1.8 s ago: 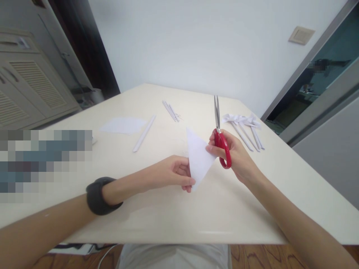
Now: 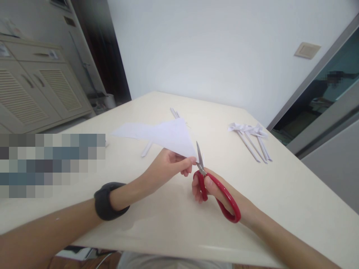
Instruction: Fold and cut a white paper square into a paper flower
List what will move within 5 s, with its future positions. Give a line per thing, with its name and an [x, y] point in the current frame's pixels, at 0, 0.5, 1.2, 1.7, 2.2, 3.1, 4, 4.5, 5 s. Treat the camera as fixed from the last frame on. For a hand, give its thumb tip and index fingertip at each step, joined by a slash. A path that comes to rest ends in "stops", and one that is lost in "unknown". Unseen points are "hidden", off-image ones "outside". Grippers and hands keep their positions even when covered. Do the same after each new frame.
left hand: [197, 159]/[193, 166] [198, 159]/[194, 166] [199, 160]/[194, 167] [199, 163]/[194, 168] [198, 163]/[194, 169] [199, 163]/[195, 169] [200, 164]/[195, 172] stops
right hand: [205, 180]/[199, 191] [208, 181]/[196, 191] [207, 183]/[199, 192] [203, 178]/[200, 192] [202, 177]/[205, 191] [201, 178]/[204, 195] [201, 178]/[209, 193] [200, 179]/[206, 194] [199, 179]/[202, 198]

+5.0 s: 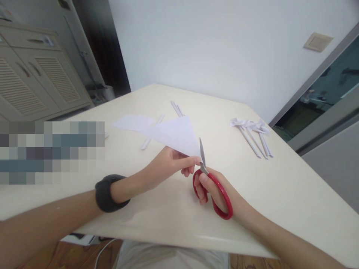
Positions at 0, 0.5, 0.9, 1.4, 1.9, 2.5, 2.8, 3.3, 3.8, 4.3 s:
white paper square folded into a triangle: [178, 134] [179, 134] [174, 139] [174, 141] [174, 141] [177, 144] [177, 144] stops
left hand: [202, 160]/[196, 167] [201, 156]/[196, 167] [196, 153]/[189, 166] [197, 156]/[188, 170] [197, 155]/[190, 169] [200, 158]/[192, 173] [201, 159]/[192, 174] stops
right hand: [199, 173]/[202, 191] [198, 174]/[199, 186] [198, 176]/[208, 189] [200, 173]/[211, 188] [196, 177]/[205, 190] [197, 175]/[201, 189] [199, 174]/[201, 188] [198, 174]/[204, 188] [197, 174]/[199, 189] [197, 174]/[199, 189]

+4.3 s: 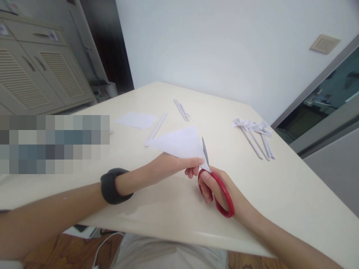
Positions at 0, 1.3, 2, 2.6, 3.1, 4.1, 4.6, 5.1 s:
right hand: [200, 172]/[202, 187] [203, 174]/[210, 185] [201, 173]/[208, 185] [201, 173]/[205, 185] [200, 173]/[202, 184] [203, 171]/[206, 186] [204, 172]/[209, 186] [201, 172]/[202, 184]

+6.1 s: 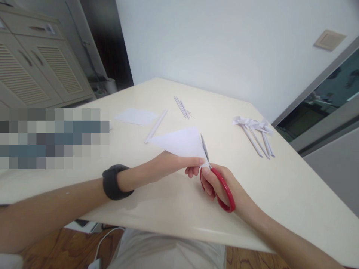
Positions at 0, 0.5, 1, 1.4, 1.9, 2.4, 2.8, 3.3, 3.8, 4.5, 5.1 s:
white paper square folded into a triangle: [185, 144] [185, 143] [196, 150] [206, 153] [208, 158] [209, 161] [211, 170] [211, 163] [207, 163] [206, 163] [205, 153]
red-handled scissors: [211, 169] [212, 164] [218, 152] [222, 157] [216, 152] stops
left hand: [208, 160]/[195, 175] [208, 160]/[197, 175] [204, 178]/[196, 185] [205, 173]/[192, 178] [201, 177]/[187, 180] [200, 183]/[185, 185] [200, 191]/[187, 191] [206, 182]/[213, 171] [208, 162]/[209, 163] [207, 157]/[209, 153] [202, 150]/[212, 146]
right hand: [202, 169]/[200, 184] [208, 165]/[210, 183] [221, 157]/[219, 154] [222, 157]/[221, 155] [224, 151]/[221, 168] [223, 158]/[215, 161] [214, 172]/[204, 154] [210, 160]/[208, 156] [212, 159]/[210, 159] [215, 160]/[209, 158] [223, 156]/[208, 146]

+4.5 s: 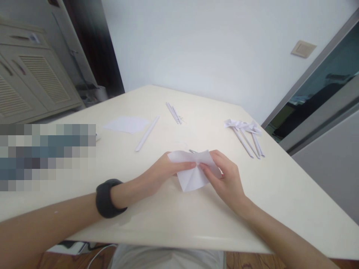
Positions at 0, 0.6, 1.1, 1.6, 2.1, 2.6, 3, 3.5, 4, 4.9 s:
white paper square folded into a triangle: [196, 168] [195, 159] [193, 159] [197, 169] [203, 160] [204, 159] [204, 160] [203, 160] [203, 164] [201, 164]
left hand: [197, 163]/[200, 159] [192, 157]/[201, 152] [195, 163]/[195, 144] [195, 175]/[200, 151] [197, 170]/[198, 171] [195, 175]/[195, 174] [197, 176]/[195, 174] [197, 176]/[195, 175] [195, 173]/[193, 175] [192, 169]/[187, 169]
right hand: [205, 165]/[199, 164] [213, 160]/[198, 152] [212, 163]/[196, 154] [197, 172]/[199, 165] [203, 163]/[208, 168] [203, 163]/[212, 166] [202, 166]/[213, 166] [201, 167]/[214, 166] [204, 163]/[203, 165] [208, 159]/[212, 166]

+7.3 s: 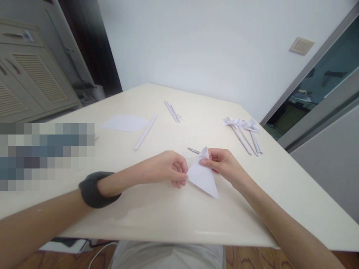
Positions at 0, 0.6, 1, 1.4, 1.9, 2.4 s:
white paper square folded into a triangle: [203, 175] [198, 186] [195, 189] [197, 184] [197, 172] [193, 161]
left hand: [187, 179]/[184, 179] [180, 188]/[178, 187] [176, 190]/[174, 190] [181, 185]/[176, 184] [182, 176]/[187, 172] [190, 163]/[191, 160]
right hand: [201, 163]/[209, 167] [202, 160]/[207, 171] [204, 156]/[205, 170] [200, 162]/[205, 172] [199, 163]/[200, 172] [196, 165]/[207, 170]

